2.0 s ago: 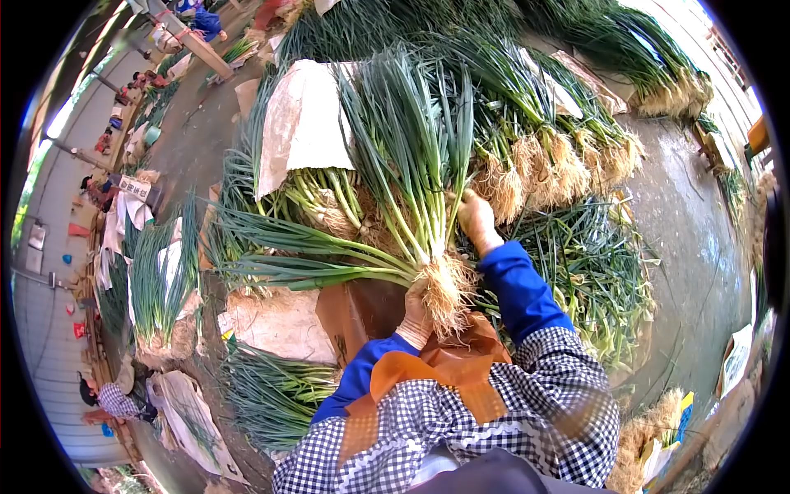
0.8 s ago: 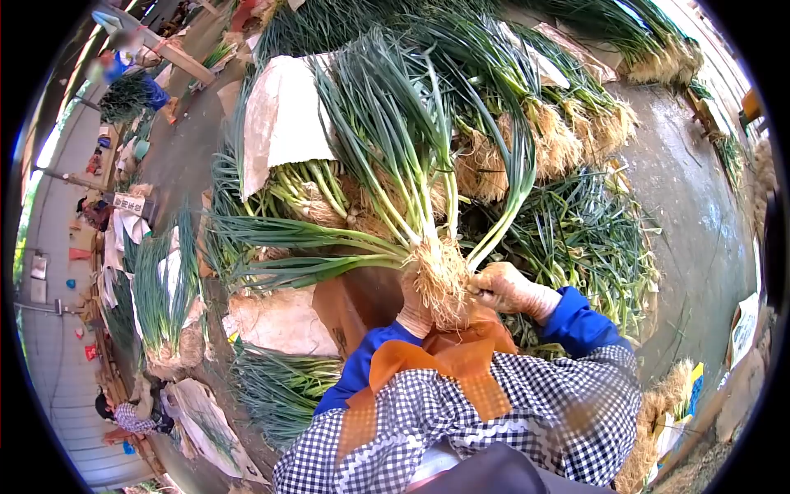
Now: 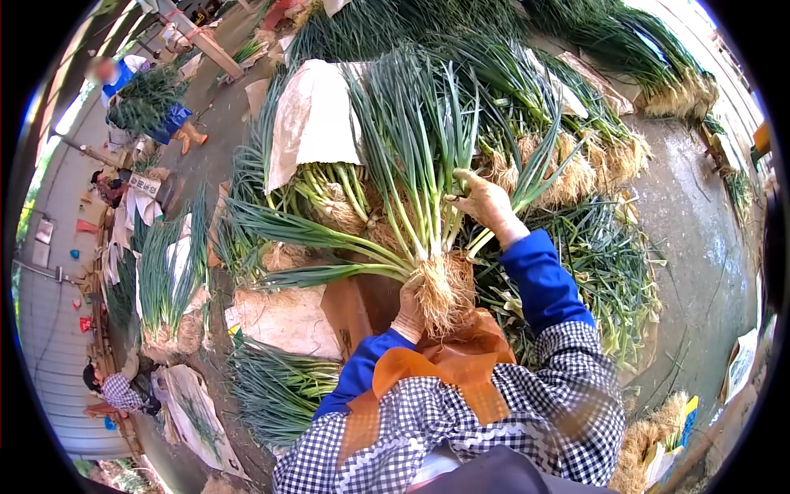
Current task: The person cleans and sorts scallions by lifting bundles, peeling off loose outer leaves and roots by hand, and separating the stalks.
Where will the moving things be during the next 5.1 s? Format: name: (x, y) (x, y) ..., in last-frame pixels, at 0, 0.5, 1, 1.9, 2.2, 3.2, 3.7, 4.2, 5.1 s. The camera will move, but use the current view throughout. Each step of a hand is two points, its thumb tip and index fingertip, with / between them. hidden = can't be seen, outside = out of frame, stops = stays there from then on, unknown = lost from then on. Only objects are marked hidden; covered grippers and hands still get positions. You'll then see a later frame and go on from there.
large bunch of scallions: (417, 210) (423, 212) (431, 217) (305, 303) (280, 300) (179, 354) (154, 371) (293, 391) (299, 388)
left hand: (424, 276)/(437, 262) (423, 277)/(433, 263) (431, 292)/(445, 280) (230, 395)/(244, 363) (181, 371)/(182, 353) (79, 385)/(72, 365) (127, 426)/(127, 425) (321, 403)/(325, 408) (325, 377)/(330, 381)
right hand: (457, 201)/(458, 179) (669, 164)/(670, 151) (470, 253)/(455, 254) (330, 372)/(333, 384) (434, 329)/(417, 329) (199, 336)/(194, 317) (362, 216)/(351, 220) (460, 236)/(452, 240) (440, 270)/(442, 265)

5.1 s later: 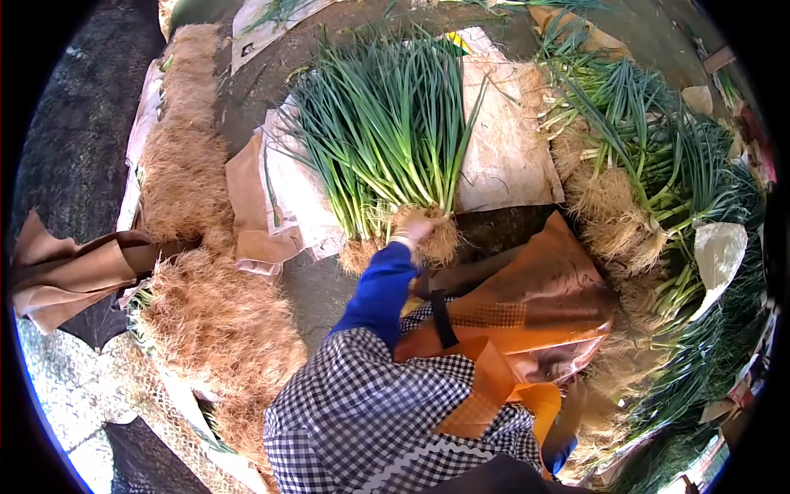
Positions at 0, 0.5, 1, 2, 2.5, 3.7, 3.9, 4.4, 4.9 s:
left hand: (445, 216)/(431, 210) (402, 226)/(407, 217) (342, 168)/(338, 160) (362, 175)/(352, 178) (266, 165)/(270, 167) (330, 232)/(333, 231) (313, 229)/(317, 227) (357, 281)/(356, 277) (622, 322)/(627, 315)
right hand: (574, 381)/(574, 372) (560, 362)/(565, 351) (551, 329)/(554, 320) (544, 329)/(546, 323) (543, 332)/(544, 327) (543, 354)/(543, 353) (547, 366)/(546, 365) (579, 381)/(578, 378) (659, 339)/(653, 334)

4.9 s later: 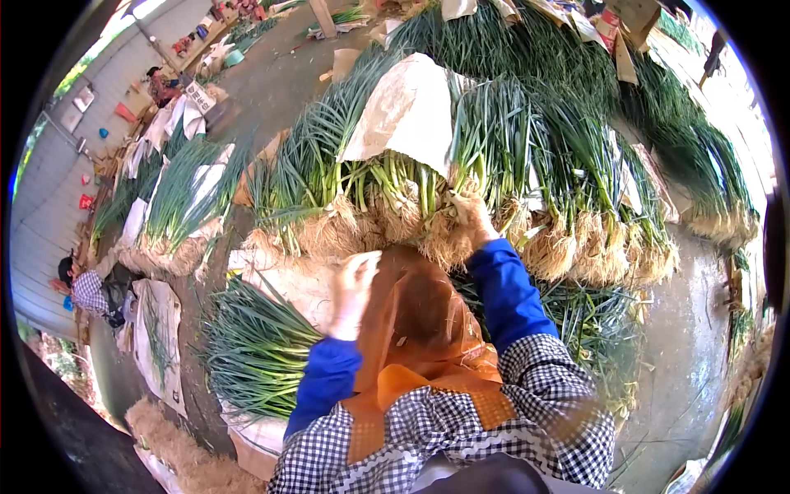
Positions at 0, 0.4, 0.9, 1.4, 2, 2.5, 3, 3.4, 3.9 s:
small bunch of scallions: (467, 154) (504, 218) (499, 221) (498, 222) (445, 196) (478, 234) (489, 234) (480, 232) (501, 243)
left hand: (372, 264)/(373, 255) (496, 289)/(500, 287) (486, 280)/(493, 285) (485, 279)/(495, 281) (445, 245)/(459, 229) (501, 286)/(500, 275) (488, 283)/(490, 275) (478, 272)/(482, 271) (494, 303)/(488, 302)
right hand: (454, 195)/(451, 202) (502, 262)/(495, 267) (502, 264)/(506, 269) (516, 293)/(522, 291) (529, 303)/(539, 304) (522, 239)/(517, 237) (493, 261)/(497, 263) (529, 299)/(533, 305) (515, 258)/(502, 264)

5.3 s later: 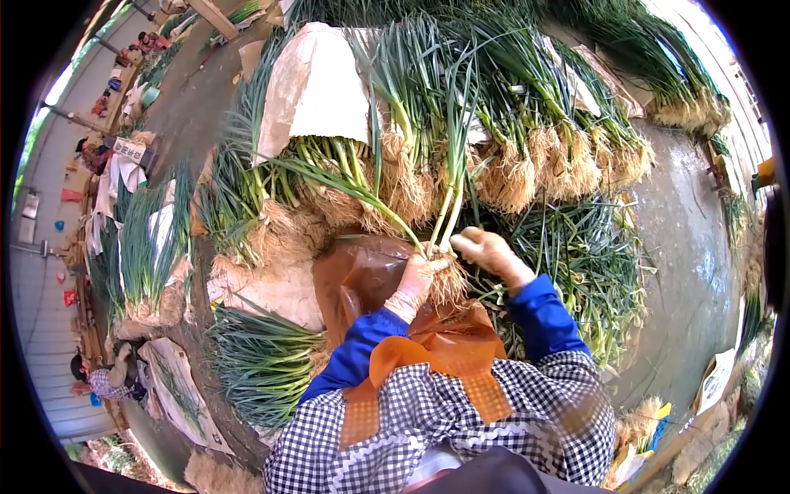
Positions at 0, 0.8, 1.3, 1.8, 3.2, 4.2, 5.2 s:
small bunch of scallions: (444, 198) (387, 146) (415, 166) (432, 192) (432, 190) (413, 163) (440, 192)
left hand: (447, 259)/(444, 249) (411, 229)/(412, 218) (439, 237)/(438, 227) (464, 259)/(457, 256) (455, 257)/(450, 252) (417, 233)/(435, 219) (464, 256)/(464, 254)
right hand: (458, 246)/(463, 248) (500, 274)/(503, 268) (486, 187)/(479, 189) (489, 216)/(485, 224) (456, 240)/(469, 237) (506, 200)/(498, 203) (489, 240)/(480, 246)

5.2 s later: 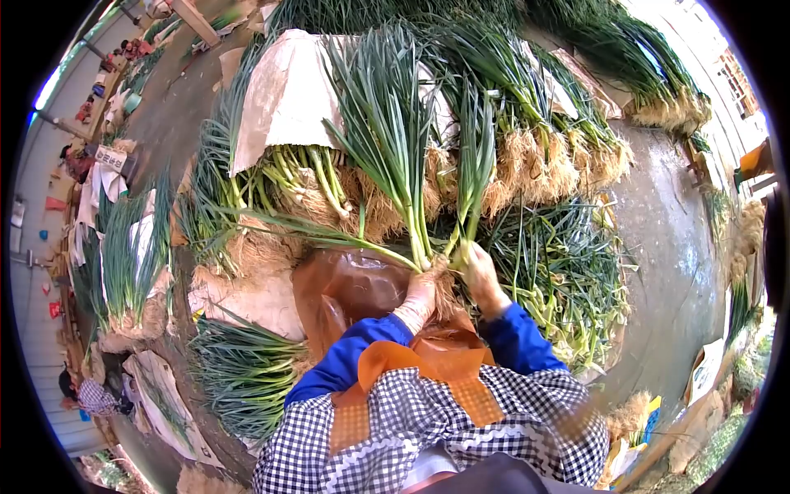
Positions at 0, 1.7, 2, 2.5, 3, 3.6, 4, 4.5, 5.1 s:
small bunch of scallions: (417, 198) (419, 182) (405, 202) (405, 199) (401, 201) (397, 199) (396, 197) (406, 199) (411, 196)
left hand: (442, 261)/(443, 259) (446, 256)/(452, 255) (431, 260)/(434, 255) (438, 265)/(437, 259) (431, 259)/(433, 258) (417, 254)/(427, 249) (418, 262)/(428, 250) (427, 264)/(433, 250) (433, 275)/(431, 256)
right hand: (467, 244)/(458, 251) (424, 189)/(418, 182) (443, 255)/(443, 257) (426, 231)/(428, 217) (428, 209)/(421, 216) (496, 263)/(503, 262) (427, 267)/(428, 265) (440, 256)/(451, 243) (412, 272)/(424, 260)

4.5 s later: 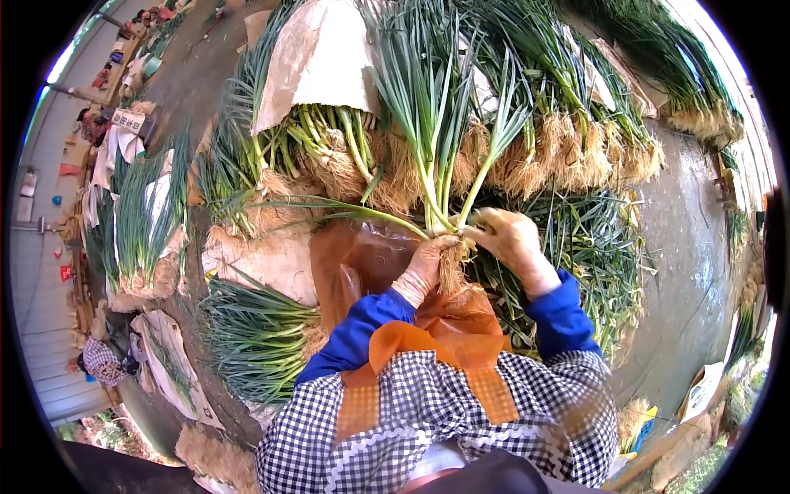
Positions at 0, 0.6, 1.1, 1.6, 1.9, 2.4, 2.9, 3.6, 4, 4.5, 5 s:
small bunch of scallions: (438, 170) (444, 167) (440, 168) (451, 166) (451, 164) (450, 162) (450, 153) (454, 169) stops
left hand: (454, 240)/(461, 226) (458, 251)/(458, 232) (460, 242)/(458, 230) (475, 237)/(477, 234) (470, 236)/(470, 233) (463, 235)/(465, 228) (461, 236)/(480, 227) (480, 246)/(484, 236) (463, 235)/(468, 225) (458, 232)/(462, 225) (457, 233)/(462, 224)
right hand: (470, 233)/(482, 221) (438, 247)/(453, 236) (457, 200)/(457, 193) (486, 194)/(494, 201) (486, 206)/(492, 215) (470, 211)/(474, 201) (515, 227)/(522, 226) (496, 187)/(494, 191) (538, 247)/(546, 255) (476, 229)/(471, 238) (499, 191)/(489, 196)

